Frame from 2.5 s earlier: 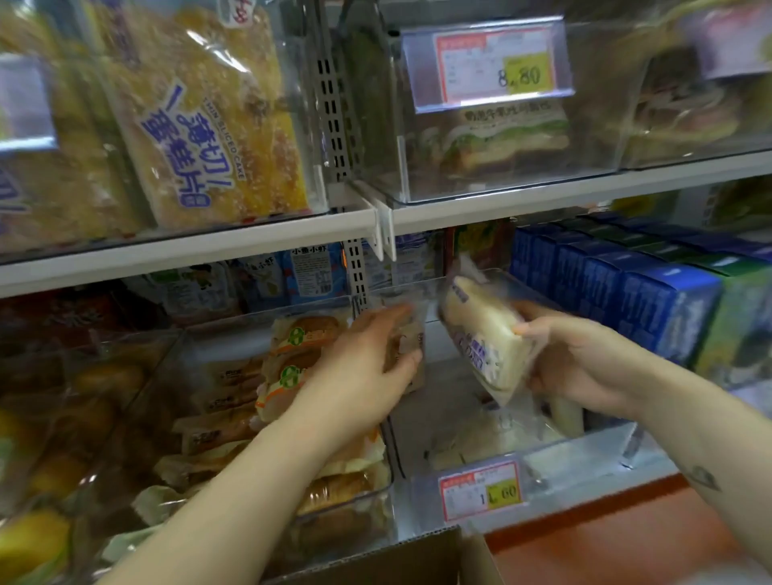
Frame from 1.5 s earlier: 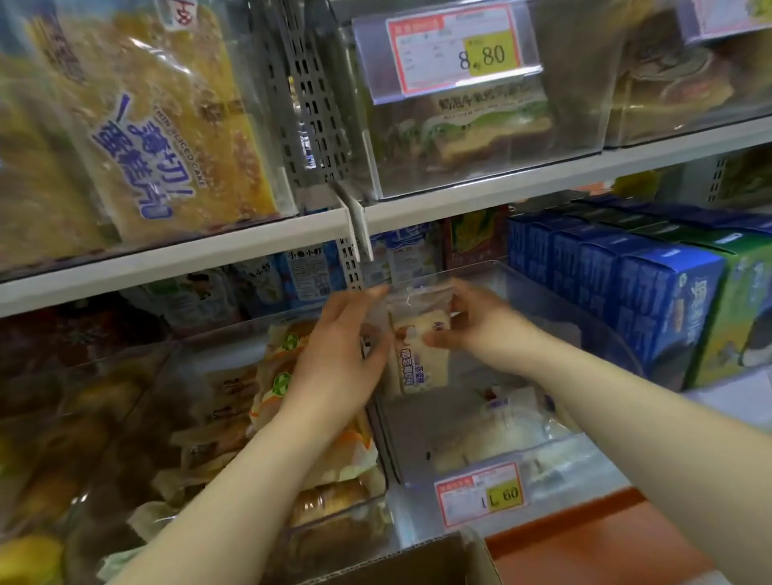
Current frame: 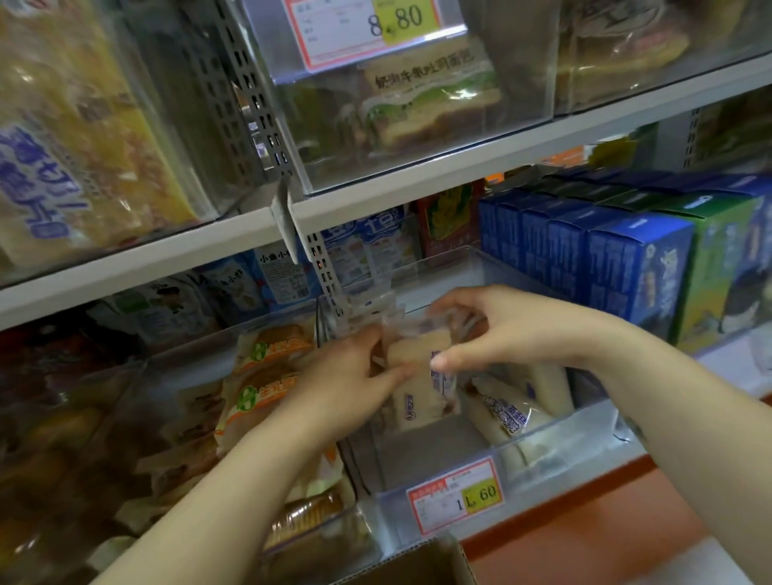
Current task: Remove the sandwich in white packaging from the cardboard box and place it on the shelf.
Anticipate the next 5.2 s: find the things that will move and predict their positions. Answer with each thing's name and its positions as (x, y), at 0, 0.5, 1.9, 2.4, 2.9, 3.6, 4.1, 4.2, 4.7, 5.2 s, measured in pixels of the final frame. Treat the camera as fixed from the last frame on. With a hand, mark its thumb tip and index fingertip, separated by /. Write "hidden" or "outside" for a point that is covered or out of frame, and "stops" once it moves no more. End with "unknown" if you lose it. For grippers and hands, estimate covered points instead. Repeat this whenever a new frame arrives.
white wrapped sandwich: (422, 376) (428, 318) (392, 391) hidden hidden hidden hidden hidden hidden hidden
white wrapped sandwich: (508, 420) (508, 420) (483, 412) (398, 427) (401, 425) (394, 432) (401, 428) (392, 439) hidden hidden
white wrapped sandwich: (546, 386) (546, 386) (546, 386) (535, 381) (524, 377) (463, 423) (468, 418) (451, 425) (416, 434) (400, 450)
left hand: (418, 363)/(410, 339) (413, 328)/(390, 277) (383, 345)/(384, 318) (405, 382)/(390, 350) (382, 368)/(389, 343) (375, 374)/(376, 373) (373, 374)/(391, 372) (376, 373)/(394, 371) (390, 371)/(394, 355) (344, 455)/(363, 421)
right hand: (423, 358)/(418, 318) (426, 290)/(434, 248) (458, 392)/(447, 349) (389, 407)/(376, 342) (502, 358)/(492, 312) (433, 402)/(429, 369) (462, 402)/(447, 370) (439, 405)/(429, 383) (411, 434)/(405, 366) (400, 404)/(418, 318)

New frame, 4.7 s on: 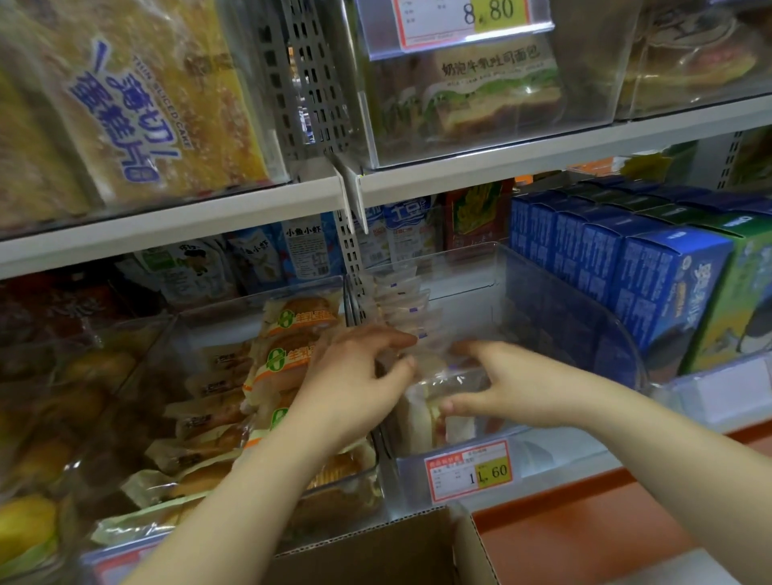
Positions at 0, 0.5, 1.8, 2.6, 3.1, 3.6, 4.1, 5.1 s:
white wrapped sandwich: hidden hidden hidden hidden outside outside outside (438, 285)
white wrapped sandwich: hidden hidden outside outside outside outside hidden (572, 368)
white wrapped sandwich: hidden hidden outside outside outside outside outside (465, 430)
left hand: (418, 349)/(421, 336) (378, 416)/(395, 389) outside outside outside outside outside (438, 332)/(436, 305)
right hand: (431, 410)/(428, 348) (428, 379)/(451, 302) outside outside outside outside outside (569, 337)/(556, 308)

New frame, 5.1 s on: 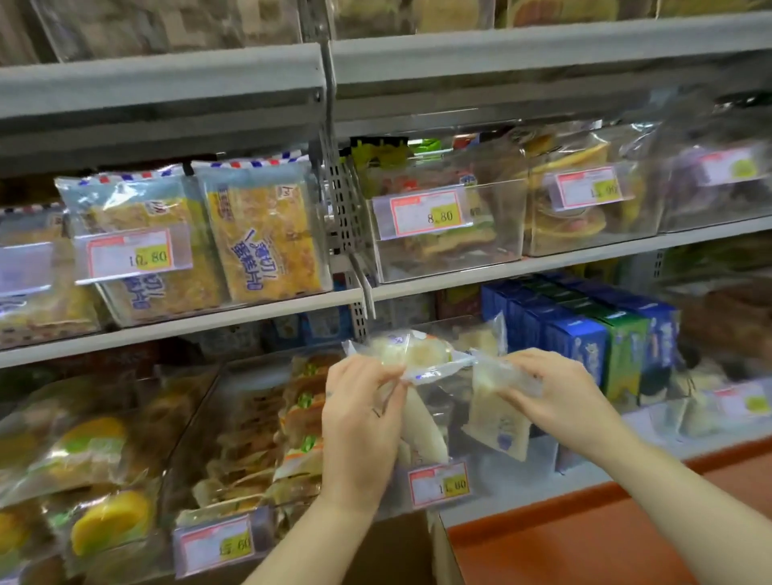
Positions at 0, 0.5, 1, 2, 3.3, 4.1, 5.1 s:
white wrapped sandwich: (415, 439) (415, 439) (415, 439) (415, 439) (426, 428) (419, 434) (425, 443)
white wrapped sandwich: (410, 355) (468, 333) (507, 334) (503, 395) hidden hidden (476, 373)
white wrapped sandwich: (421, 428) (469, 410) (492, 405) (447, 405) hidden hidden (483, 438)
left hand: (409, 379)/(409, 365) (465, 362)/(463, 349) (494, 352)/(496, 339) (452, 388)/(445, 330) (422, 424)/(420, 383) (403, 395)/(405, 394) (449, 420)/(450, 389)
right hand: (497, 387)/(491, 369) (487, 354)/(490, 350) (525, 394)/(533, 377) (507, 403)/(523, 368) (431, 427)/(424, 381) (417, 442)/(411, 410) (483, 380)/(475, 367)

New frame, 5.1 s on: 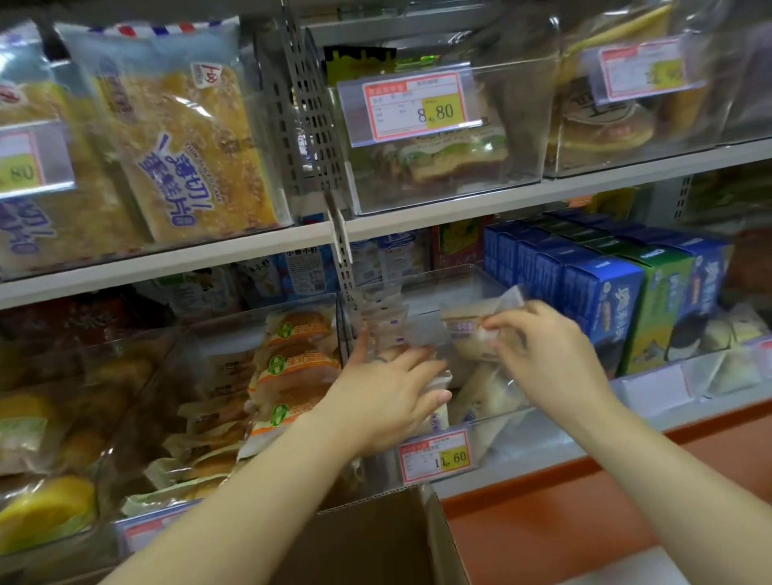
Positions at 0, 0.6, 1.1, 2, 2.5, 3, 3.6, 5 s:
white wrapped sandwich: (480, 328) (495, 333) (401, 296) (405, 298) (411, 324) (473, 380) (383, 382) (485, 531)
white wrapped sandwich: hidden hidden hidden (461, 294) (523, 339) (546, 383) (516, 417) (549, 479)
left hand: (448, 385)/(448, 348) (480, 345)/(460, 276) (414, 299)/(390, 275) (420, 315)/(400, 282) (435, 349)/(410, 307) (515, 395)/(486, 356) (373, 362)/(377, 338) (539, 553)/(510, 433)
right hand: (489, 336)/(479, 321) (506, 314)/(528, 282) (462, 330)/(449, 309) (454, 291)/(462, 297) (527, 341)/(531, 308) (517, 389)/(525, 330) (521, 428)/(509, 369) (530, 498)/(503, 427)

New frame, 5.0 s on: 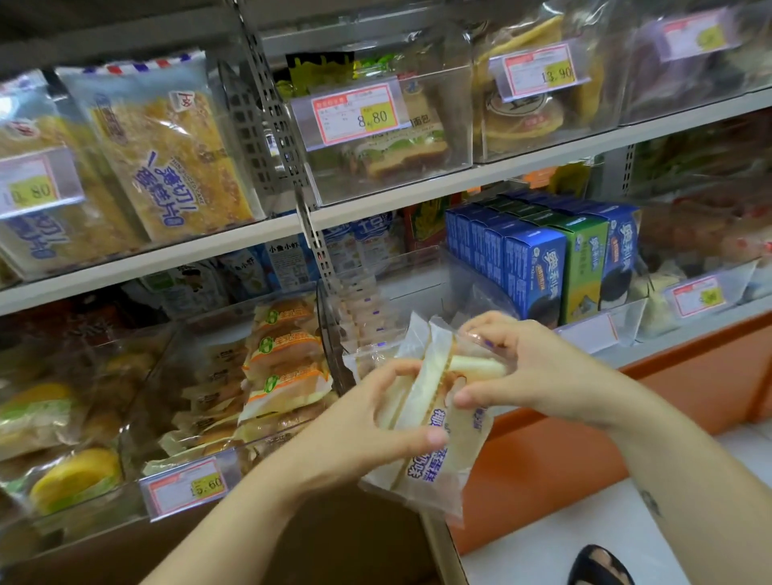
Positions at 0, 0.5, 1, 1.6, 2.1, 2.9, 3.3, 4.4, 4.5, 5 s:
white wrapped sandwich: (422, 428) (439, 431) (448, 337) (411, 264) (397, 280) (399, 287) (390, 289) hidden hidden hidden
white wrapped sandwich: (473, 392) (492, 384) (509, 327) (430, 266) hidden hidden hidden hidden hidden hidden
white wrapped sandwich: (445, 347) (445, 347) (445, 347) (445, 347) (445, 347) (445, 347) (445, 347) (446, 307) (440, 293) (429, 325)
white wrapped sandwich: (474, 337) (474, 337) (474, 337) (474, 337) (474, 337) (474, 337) (474, 337) (488, 323) (491, 303) (501, 314)
left hand: (459, 437)/(446, 364) (450, 454)/(405, 290) (478, 384)/(412, 224) (364, 306)/(370, 283) (364, 305)/(365, 286) (365, 302)/(365, 286) (365, 292)/(369, 271) (441, 285)/(453, 248) (430, 279)/(439, 251) (413, 310)/(400, 302)
right hand: (454, 403)/(443, 362) (473, 455)/(430, 307) (470, 403)/(444, 265) (417, 282)/(409, 231) (393, 302)/(382, 259) (391, 305)/(405, 276) (422, 275)/(427, 248) (498, 298)/(504, 304) (510, 276)/(512, 282) (534, 285)/(538, 292)

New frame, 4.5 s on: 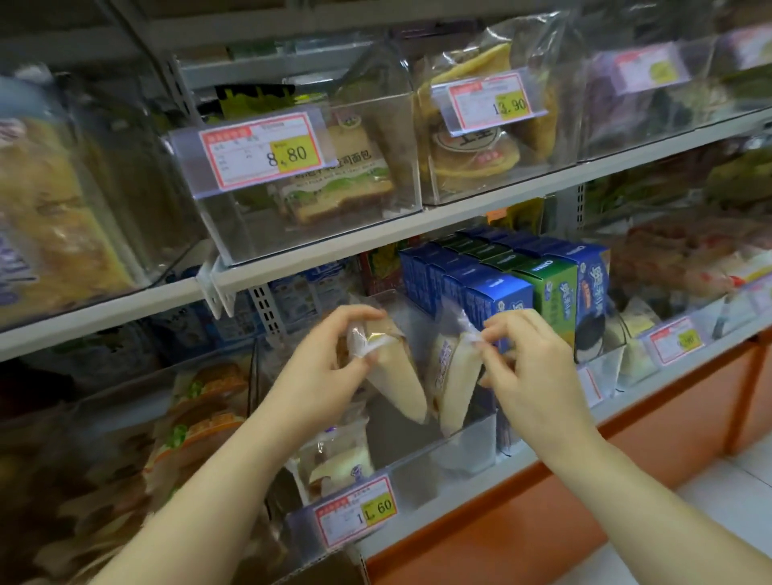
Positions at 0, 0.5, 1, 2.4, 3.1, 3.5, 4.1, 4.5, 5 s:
white wrapped sandwich: (392, 368) (378, 416) (385, 416) (379, 340) (379, 379) (368, 379) (376, 381) hidden hidden
white wrapped sandwich: (456, 372) (469, 388) (485, 399) (406, 352) (386, 393) (376, 397) (383, 399) (366, 410) hidden
left hand: (380, 347)/(389, 315) (358, 394)/(340, 385) (372, 400)/(367, 350) (410, 362)/(399, 329) (385, 376)/(391, 334) (349, 365)/(372, 328) (379, 357)/(379, 317) (282, 518)/(301, 502) outside
right hand: (476, 337)/(479, 346) (505, 351)/(512, 363) (507, 347)/(539, 328) (450, 372)/(451, 331) (467, 372)/(458, 356) (466, 377)/(456, 362) (468, 379)/(459, 368) (383, 481)/(369, 475) outside

